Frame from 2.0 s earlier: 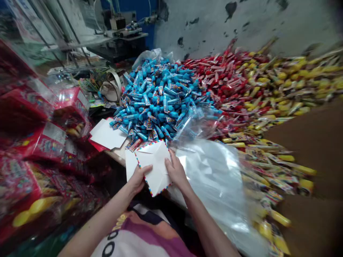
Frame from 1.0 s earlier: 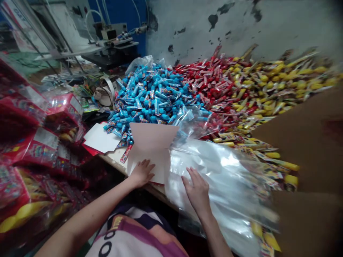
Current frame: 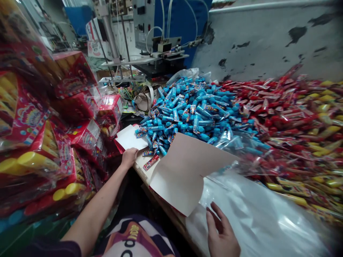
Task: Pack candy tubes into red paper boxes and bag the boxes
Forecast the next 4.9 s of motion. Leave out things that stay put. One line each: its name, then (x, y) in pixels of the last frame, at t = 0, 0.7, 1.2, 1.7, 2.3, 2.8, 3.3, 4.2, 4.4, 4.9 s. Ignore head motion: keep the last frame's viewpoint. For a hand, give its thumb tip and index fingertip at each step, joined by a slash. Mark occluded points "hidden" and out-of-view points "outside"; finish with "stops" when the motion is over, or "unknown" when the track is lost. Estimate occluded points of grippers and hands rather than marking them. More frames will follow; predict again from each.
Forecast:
red cardboard insert: (120, 146) (131, 135) (165, 169) (190, 183) (192, 184) (182, 192) (176, 194) (174, 189) (177, 187) (180, 181)
left hand: (138, 152)/(139, 153) (121, 131)/(121, 135) (134, 158)/(129, 161) (155, 165)/(151, 167) (171, 165)/(172, 155) (169, 172)/(173, 160) (170, 172)/(167, 169) (172, 187)/(169, 170) (176, 188)/(172, 170) (167, 185)/(175, 182)
right hand: (208, 212)/(212, 204) (196, 211)/(195, 201) (185, 186)/(206, 172) (203, 192)/(209, 180) (192, 194)/(199, 190) (189, 194)/(193, 181) (187, 186)/(185, 185) (179, 189)/(182, 180) (181, 190)/(184, 181) (187, 190)/(189, 182)

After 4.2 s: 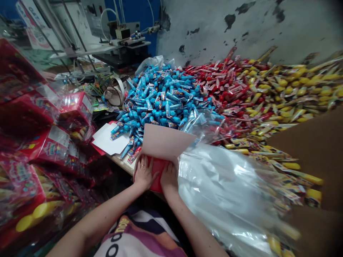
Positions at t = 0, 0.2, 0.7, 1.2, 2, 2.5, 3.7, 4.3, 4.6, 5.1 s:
red cardboard insert: (157, 173) (160, 173) (160, 171) (162, 170) (164, 165) (159, 174) stops
blue candy tube: hidden hidden hidden hidden hidden hidden (158, 151) (152, 149) (149, 151) (153, 150)
blue candy tube: hidden hidden hidden hidden hidden hidden (142, 149) (143, 149) (143, 149) (160, 161)
blue candy tube: hidden hidden hidden hidden hidden hidden (136, 157) (137, 157) (136, 158) (149, 160)
left hand: (158, 172)/(152, 158) (161, 172)/(155, 157) (153, 172)/(159, 166) (144, 174)/(144, 166) (142, 149)/(142, 143) (135, 147)/(134, 142) (140, 155)/(138, 152) (141, 155)/(140, 152) (142, 155)/(139, 152) (154, 169)/(155, 163)
right hand: (164, 172)/(166, 163) (167, 172)/(167, 164) (171, 170)/(172, 163) (152, 178)/(148, 170) (154, 169)/(148, 165) (139, 148)/(140, 144) (160, 155)/(155, 151) (155, 154)/(151, 150) (151, 156)/(148, 154) (162, 157)/(161, 155)

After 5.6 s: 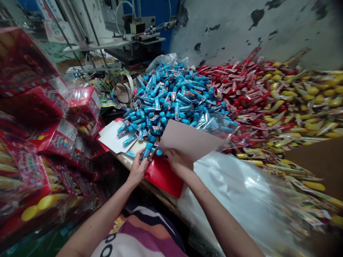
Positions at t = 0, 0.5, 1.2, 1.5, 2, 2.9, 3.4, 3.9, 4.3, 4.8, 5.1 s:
blue candy tube: (147, 151) (152, 157) (157, 151) (157, 156) stops
blue candy tube: (131, 155) (131, 155) (135, 156) (137, 150) (140, 152) (150, 153) (151, 158) (153, 159) (154, 163) stops
blue candy tube: (142, 156) (142, 156) (142, 156) (142, 156) (144, 153) (172, 161) (164, 160) stops
blue candy tube: (129, 141) (129, 141) (129, 141) (129, 141) (129, 141) (129, 141) (129, 141) (129, 141) (129, 141) (142, 140) (147, 141)
left hand: (148, 157)/(146, 148) (152, 163)/(152, 154) (131, 160)/(138, 154) (139, 155)/(138, 151) (147, 156)/(143, 156) (153, 156)/(153, 153) (151, 161)/(153, 156) (152, 162)/(153, 158) (150, 161)/(147, 151) (143, 145)/(142, 141) (150, 146)/(148, 144)
right hand: (169, 157)/(165, 156) (165, 157)/(162, 148) (160, 161)/(157, 158) (158, 158)/(156, 160) (156, 162)/(151, 159) (169, 160)/(170, 157) (162, 160)/(163, 158) (164, 164)/(167, 156) (171, 169)/(171, 160) (173, 172)/(170, 167) (174, 174)/(171, 171)

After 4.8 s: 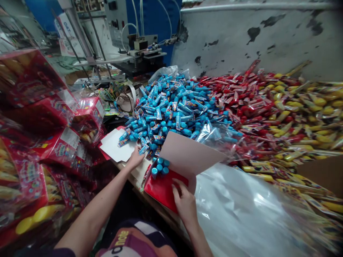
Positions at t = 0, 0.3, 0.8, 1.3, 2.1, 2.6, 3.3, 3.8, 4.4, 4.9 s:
blue candy tube: (143, 149) (148, 150) (161, 189) (147, 183) (148, 186) (150, 185) (152, 188) stops
blue candy tube: hidden hidden (145, 179) (135, 177) (168, 189) (159, 190) stops
blue candy tube: hidden hidden hidden hidden hidden hidden hidden (132, 137) (136, 146) (138, 151)
blue candy tube: hidden hidden hidden hidden hidden hidden hidden hidden (130, 141) (138, 151)
left hand: (144, 154)/(143, 150) (151, 155)/(149, 153) (152, 190)/(149, 183) (134, 171)/(141, 172) (150, 187)/(153, 175) (151, 189)/(155, 180) (142, 165)/(144, 156) (139, 144)/(135, 135) (139, 150)/(136, 142) (148, 156)/(137, 139)
right hand: (174, 185)/(172, 179) (175, 188)/(172, 183) (161, 187)/(163, 179) (147, 187)/(145, 176) (177, 200)/(177, 193) (161, 192)/(159, 191) (157, 195)/(154, 185) (170, 197)/(168, 189) (173, 200)/(170, 193) (163, 176)/(165, 165)

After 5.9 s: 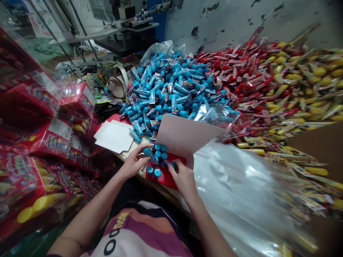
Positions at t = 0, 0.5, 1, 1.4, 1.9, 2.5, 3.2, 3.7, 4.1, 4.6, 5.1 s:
blue candy tube: (157, 172) (157, 172) (157, 172) (157, 172) (157, 172) (157, 172) (160, 179) (161, 179) stops
blue candy tube: (171, 165) (163, 159) stops
blue candy tube: (150, 154) (152, 162) (155, 162) (154, 163) (154, 166) hidden hidden hidden hidden hidden hidden
left hand: (151, 157)/(153, 146) (151, 164)/(161, 159) (152, 167)/(162, 162) (151, 166)/(160, 163) (154, 169)/(160, 163) (148, 165)/(155, 160) (150, 167)/(156, 165) (150, 168)/(156, 166) (149, 165)/(156, 164) (158, 174)/(163, 174) (156, 169)/(161, 168)
right hand: (169, 163)/(170, 164) (160, 163)/(163, 162) (162, 160)/(163, 161) (160, 161)/(161, 162) (171, 166)/(169, 163) (169, 173)/(166, 171) (161, 182)/(158, 175) (163, 183)/(161, 175) (165, 184)/(162, 176) (165, 183)/(162, 176) (163, 181)/(160, 174)

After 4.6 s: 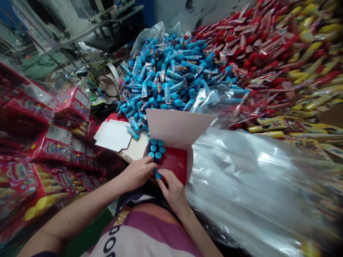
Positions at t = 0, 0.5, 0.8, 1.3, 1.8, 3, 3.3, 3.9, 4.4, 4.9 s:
blue candy tube: (132, 133) (132, 133) (132, 133) (133, 134) (142, 141) (157, 164) (157, 163) (163, 163) (157, 166) hidden
red candy tube: hidden hidden hidden (143, 155) (143, 155) (143, 155) (144, 152) (136, 156) (141, 156) (170, 158)
left hand: (152, 170)/(157, 170) (151, 164)/(156, 163) (154, 165)/(157, 163) (130, 135)/(134, 130) (141, 147)/(142, 147) (142, 146)/(142, 142) (150, 154)/(148, 150) (139, 158)/(137, 153) (143, 157)/(140, 152) (172, 164)/(173, 152)
right hand: (160, 178)/(156, 171) (158, 176)/(154, 169) (157, 174)/(154, 168) (180, 174)/(181, 166) (165, 167)/(165, 157) (156, 168)/(151, 156) (158, 168)/(152, 156) (161, 165)/(160, 159) (156, 169)/(152, 162) (177, 157)/(175, 150)

